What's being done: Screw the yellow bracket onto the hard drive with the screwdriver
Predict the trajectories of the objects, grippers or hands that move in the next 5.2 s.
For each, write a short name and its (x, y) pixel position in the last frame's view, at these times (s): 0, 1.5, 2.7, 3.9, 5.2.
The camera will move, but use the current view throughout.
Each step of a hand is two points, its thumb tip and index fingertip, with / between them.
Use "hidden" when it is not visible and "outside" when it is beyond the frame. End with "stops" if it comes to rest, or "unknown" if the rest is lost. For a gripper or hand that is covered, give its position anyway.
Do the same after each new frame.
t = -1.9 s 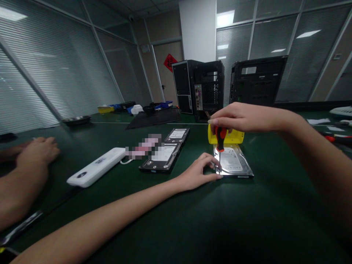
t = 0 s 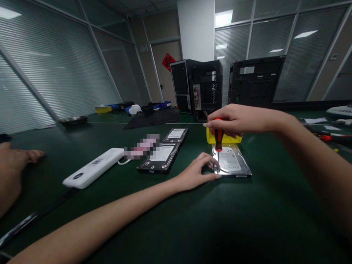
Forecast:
right hand: (208, 133)/(216, 138) (210, 128)/(209, 135) (208, 130)/(205, 136) (209, 128)/(208, 133) (209, 138)/(215, 141)

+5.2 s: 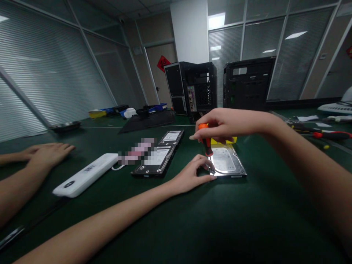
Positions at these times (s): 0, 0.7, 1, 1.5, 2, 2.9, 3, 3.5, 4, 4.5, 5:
right hand: (198, 142)/(205, 144) (198, 136)/(207, 140) (201, 129)/(199, 130) (202, 127)/(200, 130) (199, 134)/(201, 134) (199, 137)/(204, 136) (199, 138)/(203, 137) (204, 131)/(206, 138) (197, 135)/(206, 140) (200, 130)/(200, 133) (199, 128)/(206, 137)

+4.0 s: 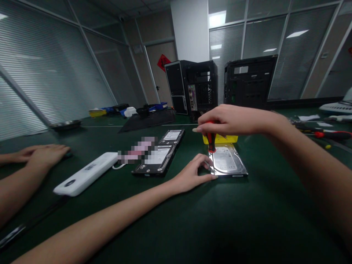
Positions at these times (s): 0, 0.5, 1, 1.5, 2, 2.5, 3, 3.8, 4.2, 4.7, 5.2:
right hand: (199, 134)/(207, 139) (202, 129)/(202, 132) (201, 127)/(208, 136) (201, 132)/(198, 135) (200, 127)/(202, 139) (196, 133)/(205, 137) (204, 126)/(206, 136) (202, 126)/(206, 134) (202, 134)/(197, 136) (200, 136)/(208, 139) (205, 131)/(207, 140)

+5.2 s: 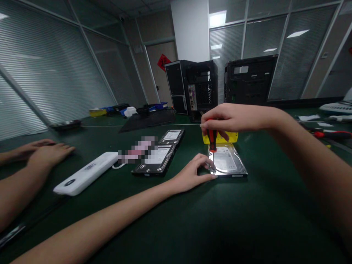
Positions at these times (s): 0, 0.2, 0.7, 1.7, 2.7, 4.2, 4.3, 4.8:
right hand: (205, 131)/(207, 139) (202, 133)/(207, 140) (200, 135)/(206, 141) (199, 128)/(208, 132) (201, 126)/(210, 130) (202, 130)/(210, 133) (198, 130)/(201, 133) (202, 126)/(207, 132)

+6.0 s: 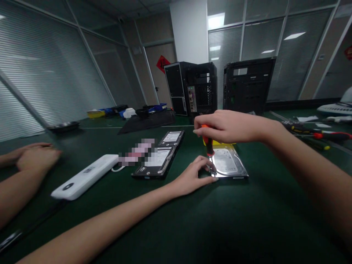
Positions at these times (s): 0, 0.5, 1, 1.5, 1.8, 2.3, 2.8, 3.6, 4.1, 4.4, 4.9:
right hand: (199, 134)/(202, 136) (197, 139)/(210, 142) (202, 132)/(205, 140) (199, 143)/(209, 145) (197, 144)/(205, 145) (200, 141)/(208, 143) (201, 142)/(209, 144) (202, 141)/(209, 141) (202, 141)/(210, 142) (203, 140)/(208, 140) (202, 141)/(206, 139)

